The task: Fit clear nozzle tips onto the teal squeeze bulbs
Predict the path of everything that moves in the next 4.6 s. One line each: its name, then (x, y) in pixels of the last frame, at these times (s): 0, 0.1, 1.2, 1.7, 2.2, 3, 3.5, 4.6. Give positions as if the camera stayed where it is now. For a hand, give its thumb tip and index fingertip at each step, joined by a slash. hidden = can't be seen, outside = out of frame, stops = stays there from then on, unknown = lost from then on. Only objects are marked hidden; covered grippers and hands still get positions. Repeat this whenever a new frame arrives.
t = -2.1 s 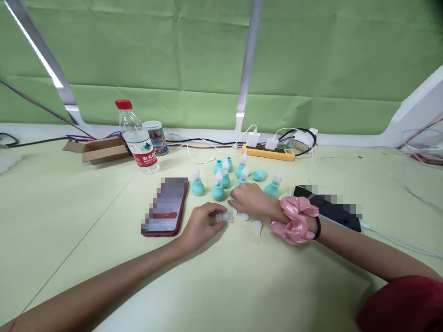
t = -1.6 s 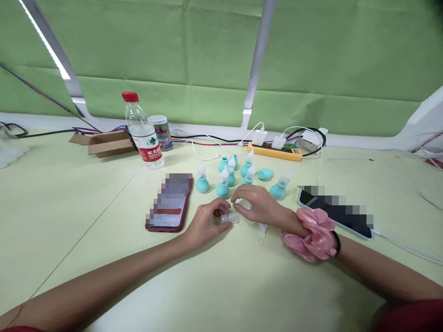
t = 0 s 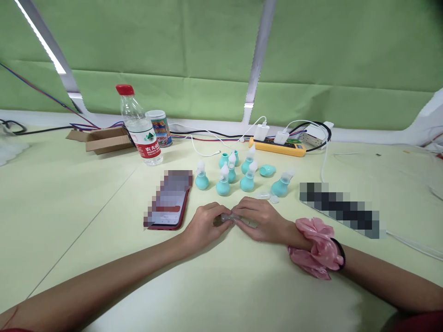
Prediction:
teal squeeze bulb: (235, 159) (235, 159) (235, 159) (235, 159) (231, 148) (267, 221) (262, 236) (272, 244)
clear plastic connector tube: (228, 218) (228, 218) (229, 213) (227, 217) (226, 218) (235, 206) (237, 230) (248, 233)
left hand: (232, 221)/(233, 218) (232, 221)/(233, 218) (228, 217)/(238, 205) (227, 222)/(235, 214) (224, 222)/(233, 214) (242, 213)/(243, 199) (244, 235)/(248, 233) (261, 247)/(264, 232)
right hand: (239, 220)/(232, 218) (240, 218)/(233, 215) (256, 205)/(246, 205) (233, 142)/(229, 135) (232, 145)/(233, 140) (264, 222)/(267, 214) (252, 234)/(250, 232) (258, 274)/(245, 253)

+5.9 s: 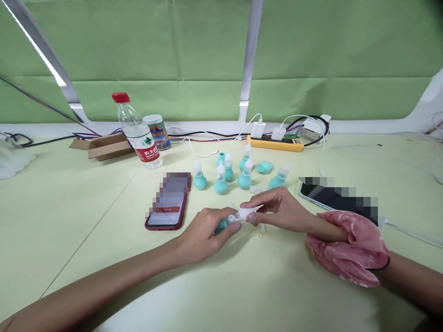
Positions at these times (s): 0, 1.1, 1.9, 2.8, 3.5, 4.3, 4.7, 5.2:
teal squeeze bulb: (221, 225) (224, 240) (221, 240) (271, 142) (260, 155) stops
clear plastic connector tube: (234, 219) (234, 231) (231, 229) (276, 128) (263, 146) stops
translucent white nozzle tip: (246, 213) (246, 224) (241, 224) (279, 118) (266, 138) stops
small clear plastic insert: (242, 202) (242, 202) hidden hidden (232, 223) (231, 218) hidden hidden
left hand: (240, 224)/(241, 229) (239, 235)/(245, 236) (239, 232)/(245, 241) (231, 231)/(244, 224) (229, 228)/(242, 221) (232, 221)/(236, 215) (236, 228)/(246, 212) (240, 215)/(249, 218)
right hand: (249, 222)/(238, 210) (248, 233)/(238, 222) (246, 214)/(241, 226) (277, 112)/(277, 114) (262, 138)/(266, 145) (249, 220)/(241, 218) (250, 210)/(245, 205) (251, 206)/(249, 196)

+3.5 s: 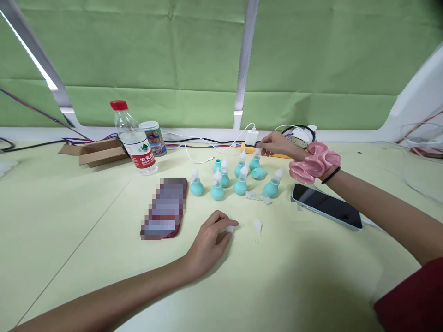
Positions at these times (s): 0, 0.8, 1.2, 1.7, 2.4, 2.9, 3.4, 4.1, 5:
clear plastic connector tube: (254, 196) (254, 196) hidden hidden (238, 224) (244, 210) (244, 213) (245, 221) (244, 220)
small clear plastic insert: (230, 229) (230, 223) hidden hidden (229, 223) (235, 215) (237, 214) (237, 217) hidden
left hand: (227, 233)/(240, 227) (230, 227)/(233, 221) (234, 234)/(244, 217) (237, 221)/(246, 223) (230, 212)/(234, 212) (230, 215)/(237, 213) (236, 219)/(240, 214) (240, 222)/(240, 217) (242, 227)/(245, 219)
right hand: (256, 146)/(260, 153) (246, 225)/(238, 223) (247, 216)/(242, 211) (247, 211)/(245, 202) (244, 249)/(230, 221) (249, 216)/(242, 207) (245, 219)/(242, 209) (244, 225)/(242, 217) (245, 228)/(243, 217)

